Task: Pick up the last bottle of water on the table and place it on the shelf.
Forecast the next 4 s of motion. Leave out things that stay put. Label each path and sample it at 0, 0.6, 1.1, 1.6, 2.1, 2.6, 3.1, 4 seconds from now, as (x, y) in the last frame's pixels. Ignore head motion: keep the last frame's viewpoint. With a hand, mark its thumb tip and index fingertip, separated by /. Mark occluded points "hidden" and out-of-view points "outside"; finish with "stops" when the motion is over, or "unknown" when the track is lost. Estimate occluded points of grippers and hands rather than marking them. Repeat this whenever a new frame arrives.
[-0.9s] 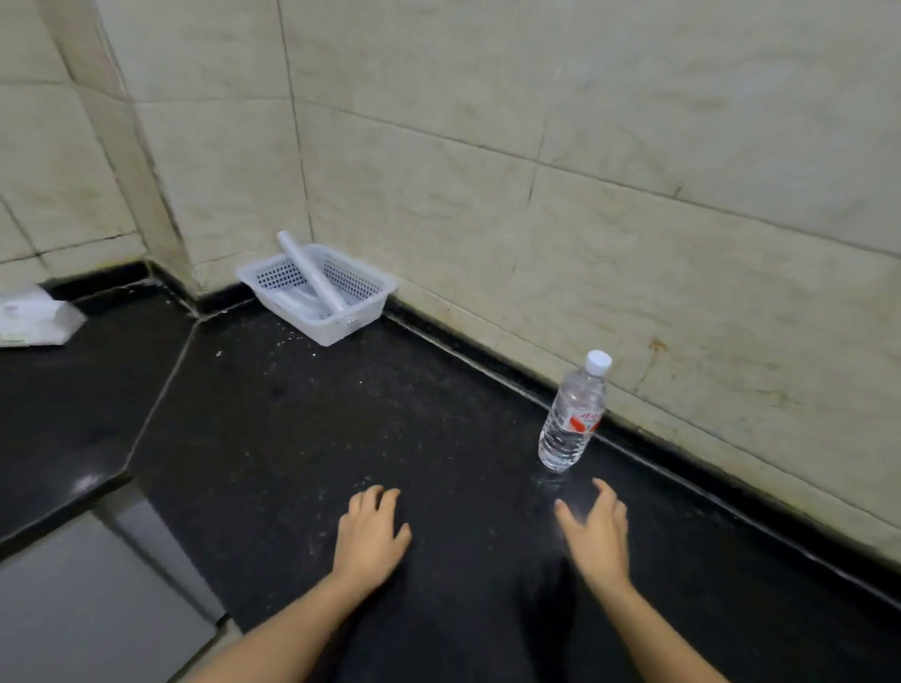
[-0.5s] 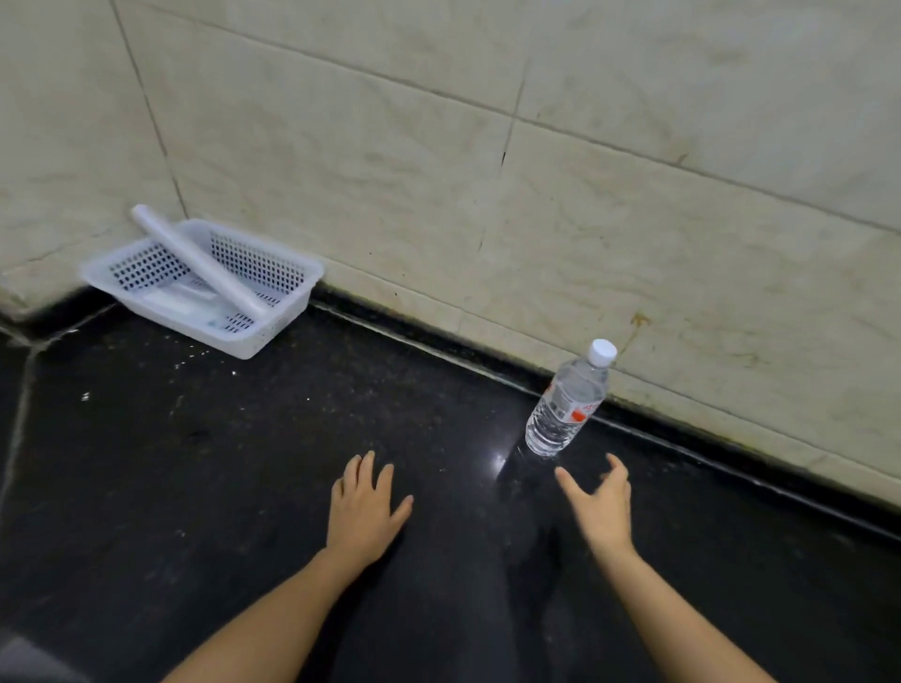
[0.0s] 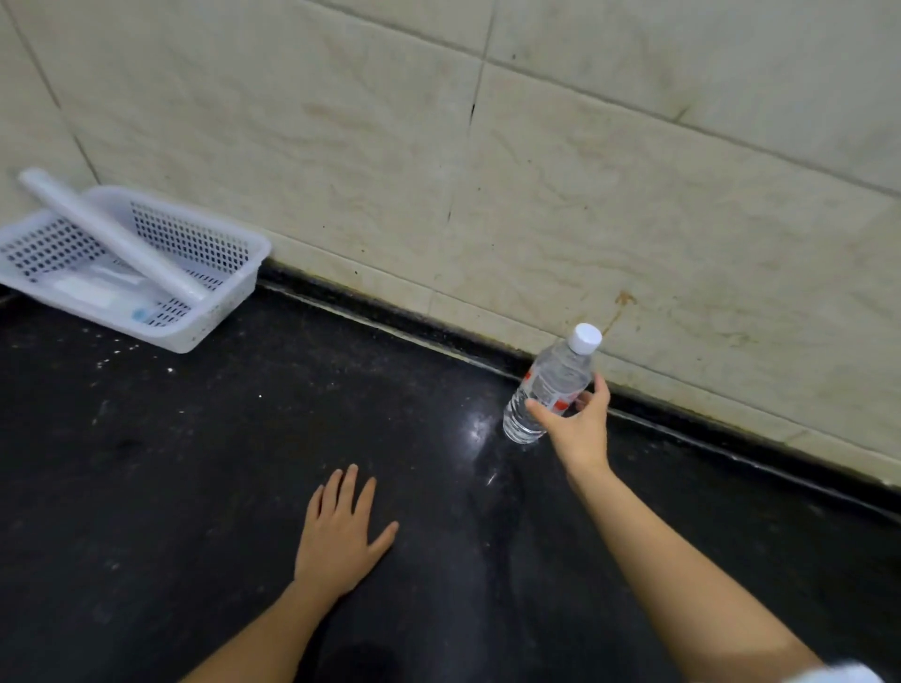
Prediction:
clear water bottle with white cap and red label: (552, 386) (563, 447) (654, 641) outside hidden hidden hidden outside
left hand: (393, 509)/(366, 525) (393, 510)/(363, 524) (470, 551)/(446, 509) outside/(665, 672) outside outside outside outside
right hand: (523, 405)/(586, 370) (539, 470)/(585, 443) (637, 662)/(685, 626) outside unknown

